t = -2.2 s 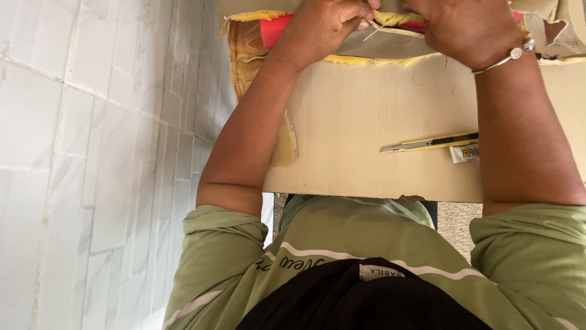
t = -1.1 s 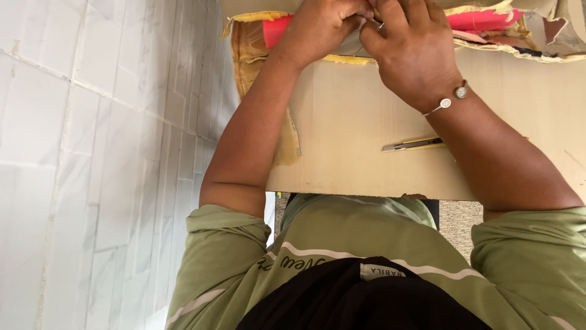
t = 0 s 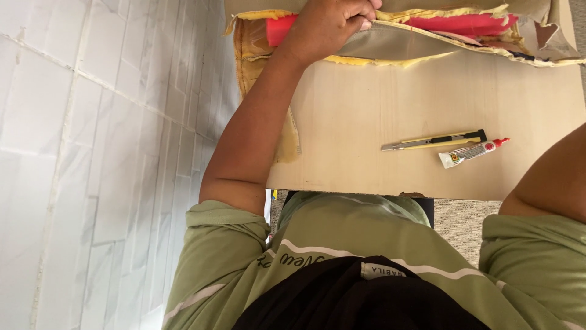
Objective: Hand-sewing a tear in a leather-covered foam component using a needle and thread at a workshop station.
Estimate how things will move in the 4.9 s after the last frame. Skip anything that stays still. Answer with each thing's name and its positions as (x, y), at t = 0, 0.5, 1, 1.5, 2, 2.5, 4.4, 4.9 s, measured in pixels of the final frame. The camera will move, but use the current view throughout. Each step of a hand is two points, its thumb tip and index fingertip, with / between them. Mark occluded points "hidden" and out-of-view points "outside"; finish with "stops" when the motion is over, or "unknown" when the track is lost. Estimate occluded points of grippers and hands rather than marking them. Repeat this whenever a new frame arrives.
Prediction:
sewing needle with thread: hidden hidden hidden (373, 62) (354, 134) (419, 67) hidden hidden
torn tan leather cover with red foam: (407, 31) (405, 31) (403, 32) (405, 31) (404, 32) (402, 29) (391, 30) (388, 30)
left hand: (366, 21)/(371, 24) (365, 20)/(371, 22) (364, 21)/(370, 25) (362, 22)/(367, 26) (361, 19)/(367, 26) (355, 17)/(363, 23) (348, 14)/(341, 21) (349, 15)/(342, 18)

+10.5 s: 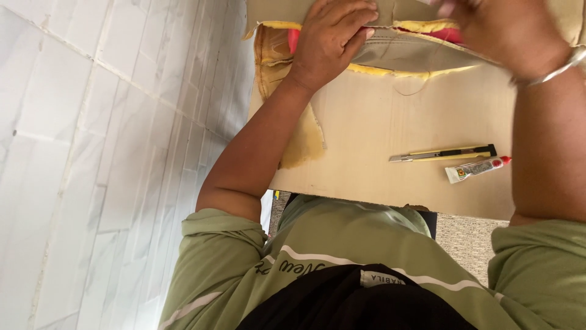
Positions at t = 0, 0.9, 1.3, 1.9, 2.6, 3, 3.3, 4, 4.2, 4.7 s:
sewing needle with thread: hidden (394, 40) (396, 40) (393, 45) (390, 47) (391, 48) (391, 49) (385, 45) (385, 42) (382, 32)
left hand: (370, 23)/(374, 14) (369, 10)/(370, 12) (369, 41)/(367, 24) (371, 27)/(369, 35) (370, 28)/(367, 36) (372, 24)/(360, 38) (371, 24)/(359, 38) (366, 24)/(364, 34) (369, 28)/(366, 34) (364, 16)/(354, 11)

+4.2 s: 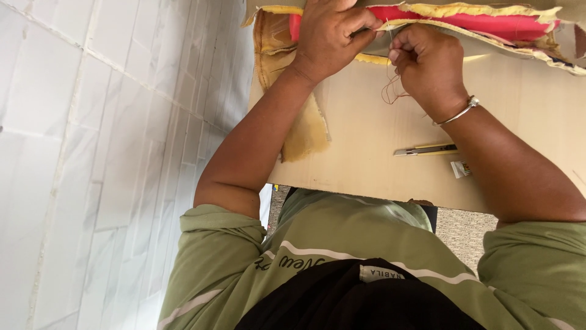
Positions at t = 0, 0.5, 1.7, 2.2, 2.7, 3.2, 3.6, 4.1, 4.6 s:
sewing needle with thread: (391, 36) (388, 24) (388, 16) (386, 15) (385, 18) (386, 20) (385, 27) stops
left hand: (375, 21)/(372, 27) (371, 9)/(360, 3) outside/(371, 5) outside/(368, 5) (378, 8)/(377, 12) (385, 30)/(375, 13) (374, 16)/(371, 11) stops
right hand: (398, 50)/(394, 52) (395, 42)/(394, 43) (395, 38)/(395, 40) (393, 36)/(393, 40) (391, 33)/(390, 34) (391, 33)/(393, 33) (391, 46)/(388, 35) (399, 42)/(401, 38) (395, 43)/(395, 47)

